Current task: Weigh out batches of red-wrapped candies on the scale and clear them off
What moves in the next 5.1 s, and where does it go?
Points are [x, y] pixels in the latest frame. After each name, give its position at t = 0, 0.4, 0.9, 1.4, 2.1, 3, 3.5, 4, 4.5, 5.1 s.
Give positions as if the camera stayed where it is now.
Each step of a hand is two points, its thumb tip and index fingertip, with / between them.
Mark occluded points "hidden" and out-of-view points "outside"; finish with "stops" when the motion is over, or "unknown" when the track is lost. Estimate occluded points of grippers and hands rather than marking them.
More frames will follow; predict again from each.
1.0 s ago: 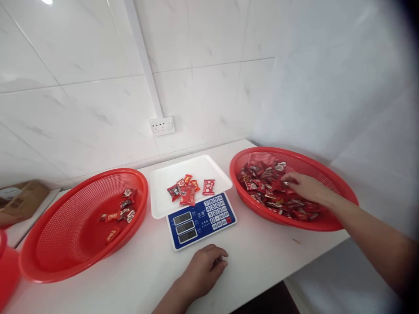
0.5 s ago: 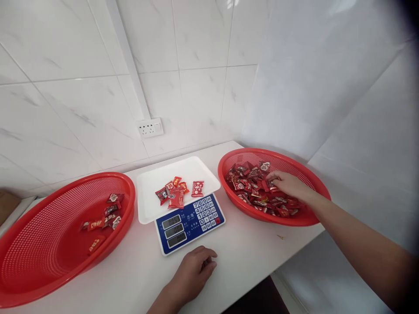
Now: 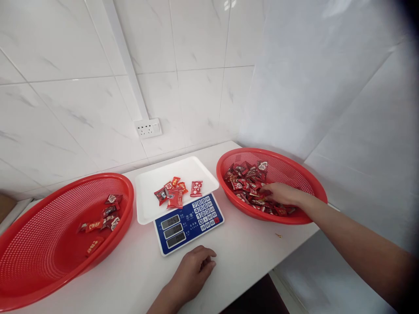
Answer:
red plastic basket with sticker: [61, 240] [61, 240] [61, 240] [61, 240] [61, 240] [61, 240] [61, 240] [50, 233] [62, 245] [65, 253]
small red and gold candy: hidden hidden hidden hidden hidden [230, 262] [229, 269] stops
left hand: [212, 262]/[218, 258] [212, 262]/[218, 258] [212, 263]/[218, 259] [211, 265]/[217, 259] [212, 268]/[218, 260] [213, 268]/[216, 259] [196, 258]/[200, 252] [88, 255]/[72, 247] [125, 252]/[114, 238] [136, 250]/[129, 232]
right hand: [266, 198]/[260, 197] [264, 193]/[265, 195] [266, 177]/[262, 180] [254, 189]/[249, 183] [224, 178]/[227, 184] [208, 245]/[211, 254] [210, 251]/[212, 259] stops

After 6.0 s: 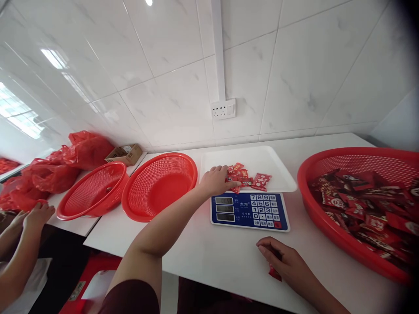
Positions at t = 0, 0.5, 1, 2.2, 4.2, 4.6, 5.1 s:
small red and gold candy: [275, 274] [275, 274] [274, 273] [271, 270] [276, 267] [252, 182] [238, 176]
handful of red-wrapped candies: [229, 180] [229, 177] [200, 164] [174, 185] stops
handful of red-wrapped candies: [249, 179] [249, 179] [249, 179] [244, 168] [179, 194] stops
left hand: [241, 182]/[230, 170] [234, 184]/[229, 169] [197, 170]/[203, 158] [255, 173]/[245, 162] [185, 172]/[181, 166] [258, 256]/[256, 254] [252, 246]/[255, 248]
right hand: [259, 245]/[259, 253] [259, 246]/[258, 253] [259, 246]/[259, 254] [259, 247]/[257, 253] [258, 241]/[259, 251] [249, 171]/[243, 176] [343, 192]/[338, 185]

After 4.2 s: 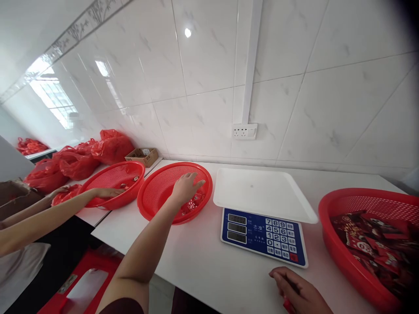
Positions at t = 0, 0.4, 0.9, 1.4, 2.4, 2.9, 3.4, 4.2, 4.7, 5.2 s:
small red and gold candy: [289, 306] [268, 205] [254, 196] [254, 196] [254, 196] [254, 196] [254, 196] [254, 196] [254, 196] hidden
handful of dark red candy packets: hidden hidden hidden hidden outside [374, 219] [320, 199] [263, 193] [258, 193] [258, 193]
left hand: [204, 182]/[200, 175] [273, 284]/[271, 282] [266, 272]/[268, 276] [268, 271]/[270, 276] [268, 268]/[268, 273] [265, 267]/[267, 272] [262, 265]/[265, 271] [259, 264]/[264, 268] [259, 265]/[264, 269] [263, 269]/[267, 275]
right hand: [273, 268]/[273, 281] [271, 192]/[262, 196] [373, 234]/[367, 226] [414, 262]/[416, 259] [409, 235]/[408, 230] unknown

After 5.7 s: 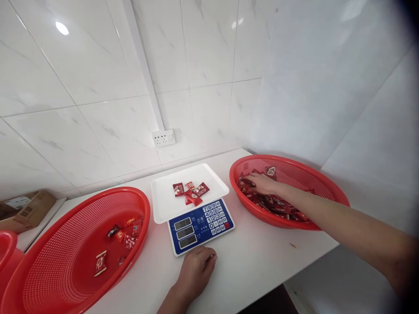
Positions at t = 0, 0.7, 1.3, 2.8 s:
dark red candy packet with gold lettering: hidden [234, 169] [178, 203] [178, 203]
left hand: [214, 256]/[218, 258] [213, 258]/[218, 260] [211, 258]/[215, 258] [185, 212]/[178, 201]
right hand: [251, 191]/[242, 180] [239, 169]/[239, 172] [201, 195]/[195, 191] [225, 257]/[223, 261]

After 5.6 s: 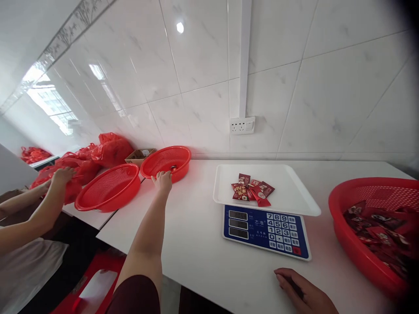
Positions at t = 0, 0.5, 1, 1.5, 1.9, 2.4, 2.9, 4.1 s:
red candy packet with round white label: [261, 199] [261, 199] [261, 199] [249, 181] [258, 210] [276, 262] [277, 273] [262, 195]
left hand: [170, 174]/[172, 172] [243, 188]/[242, 178] [268, 196]/[263, 186] [255, 179]/[254, 182] [305, 284]/[297, 282] [278, 258]/[274, 259] [277, 265]/[273, 282] [271, 271]/[269, 280]
right hand: [277, 276]/[274, 275] [279, 274]/[275, 275] [280, 273]/[274, 276] [278, 273]/[274, 277] [296, 256]/[282, 275] [282, 257]/[280, 275] [282, 263]/[278, 298] [397, 282]/[382, 275]

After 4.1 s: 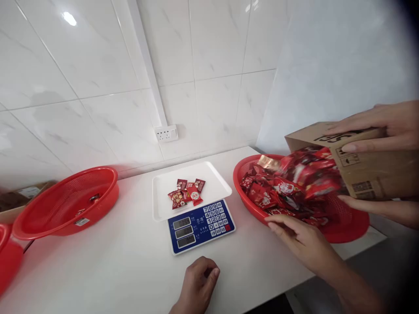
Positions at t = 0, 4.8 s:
red plastic basket: [8, 257] outside
left hand: [217, 267]/[218, 275] outside

